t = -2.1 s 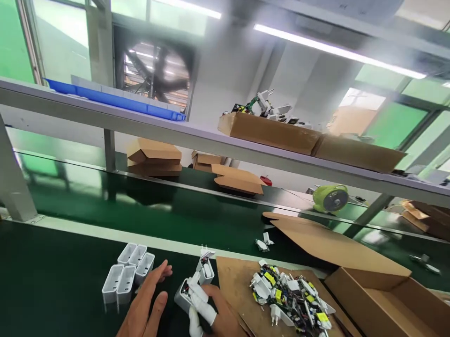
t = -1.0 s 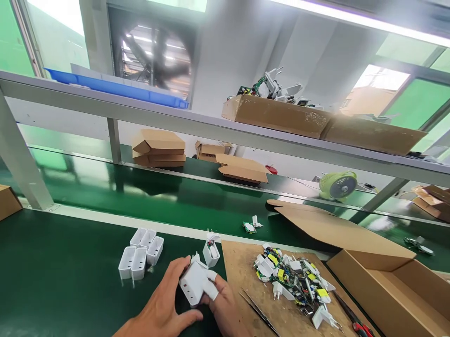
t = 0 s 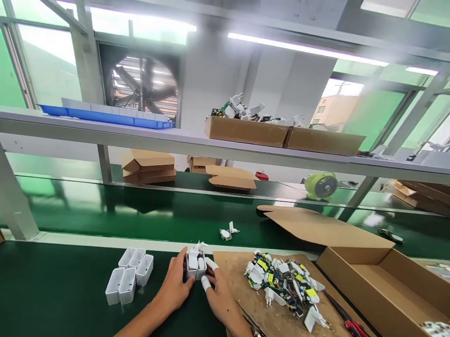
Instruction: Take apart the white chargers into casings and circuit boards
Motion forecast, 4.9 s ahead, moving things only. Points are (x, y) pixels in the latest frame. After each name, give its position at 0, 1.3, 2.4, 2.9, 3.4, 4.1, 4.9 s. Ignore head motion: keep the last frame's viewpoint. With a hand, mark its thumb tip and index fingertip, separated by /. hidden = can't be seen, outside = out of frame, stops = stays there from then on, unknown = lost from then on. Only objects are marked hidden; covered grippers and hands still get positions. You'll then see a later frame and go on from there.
white charger casing: (144, 269) (124, 266) (165, 295) (160, 292) (167, 296) stops
circuit board with white plug cap: (229, 231) (210, 226) (177, 291) (186, 265) (178, 281) (182, 281) (181, 279)
left hand: (189, 279)/(186, 248) (122, 275)/(123, 277) (156, 323)/(169, 267) (162, 319)/(166, 262) (165, 308)/(174, 278) (164, 305)/(176, 276) (166, 304)/(176, 274)
right hand: (204, 277)/(201, 260) (206, 224)/(210, 223) (199, 310)/(184, 287) (197, 294)/(195, 268) (190, 312)/(183, 276) (199, 322)/(182, 299) (194, 315)/(181, 283)

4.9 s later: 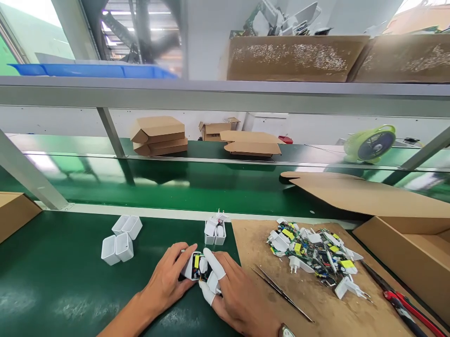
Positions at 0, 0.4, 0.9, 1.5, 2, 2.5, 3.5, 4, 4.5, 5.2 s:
left hand: (189, 270)/(197, 246) (191, 271)/(198, 246) (190, 269)/(197, 246) (191, 269)/(198, 247) (191, 271)/(198, 248) (192, 270)/(198, 248) (194, 273)/(198, 249) (194, 274)/(198, 249) (194, 272)/(198, 249) (195, 279)/(203, 251)
right hand: (217, 284)/(202, 256) (220, 286)/(202, 257) (222, 289)/(202, 263) (225, 292)/(201, 263) (222, 286)/(205, 267) (219, 281)/(202, 255) (218, 287)/(203, 258) (218, 287)/(203, 258) (218, 286)/(202, 259) (203, 296)/(198, 256)

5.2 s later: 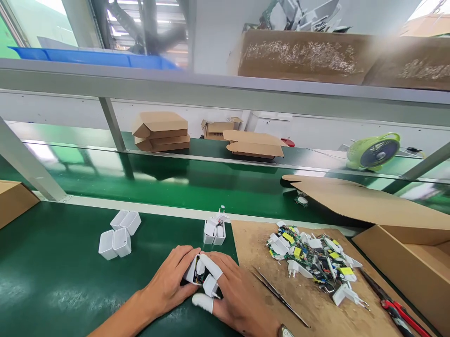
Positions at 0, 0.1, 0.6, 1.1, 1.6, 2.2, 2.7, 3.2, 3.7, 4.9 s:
white charger casing: (193, 270) (195, 268) (199, 271) (201, 270) (199, 274) (197, 269) (194, 273) (202, 270) (189, 230) (199, 233)
circuit board with white plug cap: (200, 271) (198, 270) (191, 270) (198, 263) (199, 264) (198, 259) (193, 261) (200, 257) (189, 225) (200, 227)
left hand: (193, 278)/(202, 251) (195, 279)/(206, 252) (186, 291)/(196, 260) (197, 262)/(199, 254) (195, 253)/(195, 256) (191, 255)/(194, 255) (185, 252)/(186, 264) (205, 281)/(196, 247) (190, 240)/(187, 214) (129, 229)/(133, 227)
right hand: (201, 296)/(197, 256) (195, 309)/(198, 256) (208, 278)/(195, 267) (221, 286)/(206, 277) (215, 284)/(199, 278) (207, 275)/(194, 259) (199, 280)/(192, 267) (216, 258)/(201, 259) (230, 244)/(231, 227) unknown

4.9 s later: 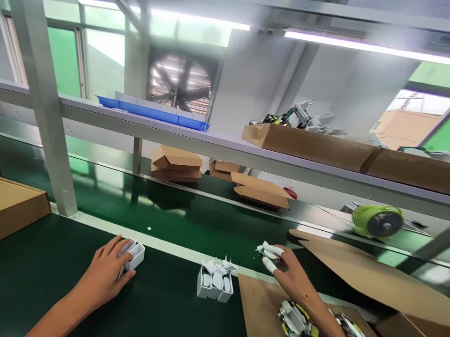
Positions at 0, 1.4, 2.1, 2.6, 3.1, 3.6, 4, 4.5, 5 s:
white charger casing: (134, 255) (189, 331) (182, 329) (188, 329) (189, 335) (188, 332) (188, 331) (190, 336) (197, 335)
circuit board with white plug cap: hidden outside outside outside outside (276, 336) (270, 328) outside outside
left hand: (128, 265)/(131, 263) outside/(191, 298) outside/(191, 308) (182, 334)/(198, 307) (184, 335)/(201, 309) outside/(198, 307) outside/(199, 304) outside/(203, 311) outside/(204, 321)

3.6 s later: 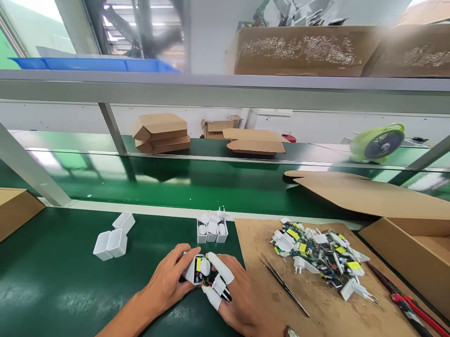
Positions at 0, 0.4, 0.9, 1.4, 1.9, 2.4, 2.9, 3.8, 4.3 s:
white charger casing: (193, 269) (192, 268) (195, 271) (200, 269) (201, 272) (200, 274) stops
circuit board with white plug cap: (202, 270) (202, 268) (204, 272) (197, 261) (204, 262) (202, 265) (198, 264) (196, 266) (203, 256)
left hand: (194, 272)/(199, 250) (193, 274)/(199, 248) (196, 278)/(204, 251) (199, 278)/(206, 259) (198, 260)/(207, 256) (194, 255)/(200, 256) (186, 258)/(197, 247) (190, 264)/(193, 259) (203, 288)/(192, 247)
right hand: (216, 282)/(206, 257) (220, 284)/(207, 255) (216, 285)/(206, 260) (218, 278)/(203, 262) (222, 280)/(207, 272) (219, 279)/(201, 269) (212, 280)/(194, 271) (206, 283)/(198, 270) (208, 276)/(201, 266)

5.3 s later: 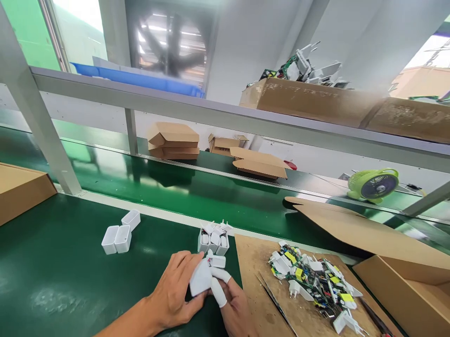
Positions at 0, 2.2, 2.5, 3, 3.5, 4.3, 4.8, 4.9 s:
white charger casing: (201, 277) (193, 241) stops
circuit board with white plug cap: (212, 262) (194, 235) stops
white charger casing: (123, 239) (186, 266) (185, 267) (185, 277) (186, 277) (188, 271) stops
circuit board with white plug cap: hidden (295, 265) (239, 290) (201, 279) (204, 276) (200, 274) stops
left hand: (200, 287)/(203, 254) (185, 275)/(191, 266) (184, 277)/(193, 257) (184, 293)/(193, 256) (183, 297)/(190, 252) (183, 280)/(195, 249) stops
right hand: (212, 280)/(204, 274) (302, 274)/(293, 261) (247, 287)/(228, 265) (208, 294)/(204, 269) (217, 291)/(207, 265) (214, 291)/(207, 264) stops

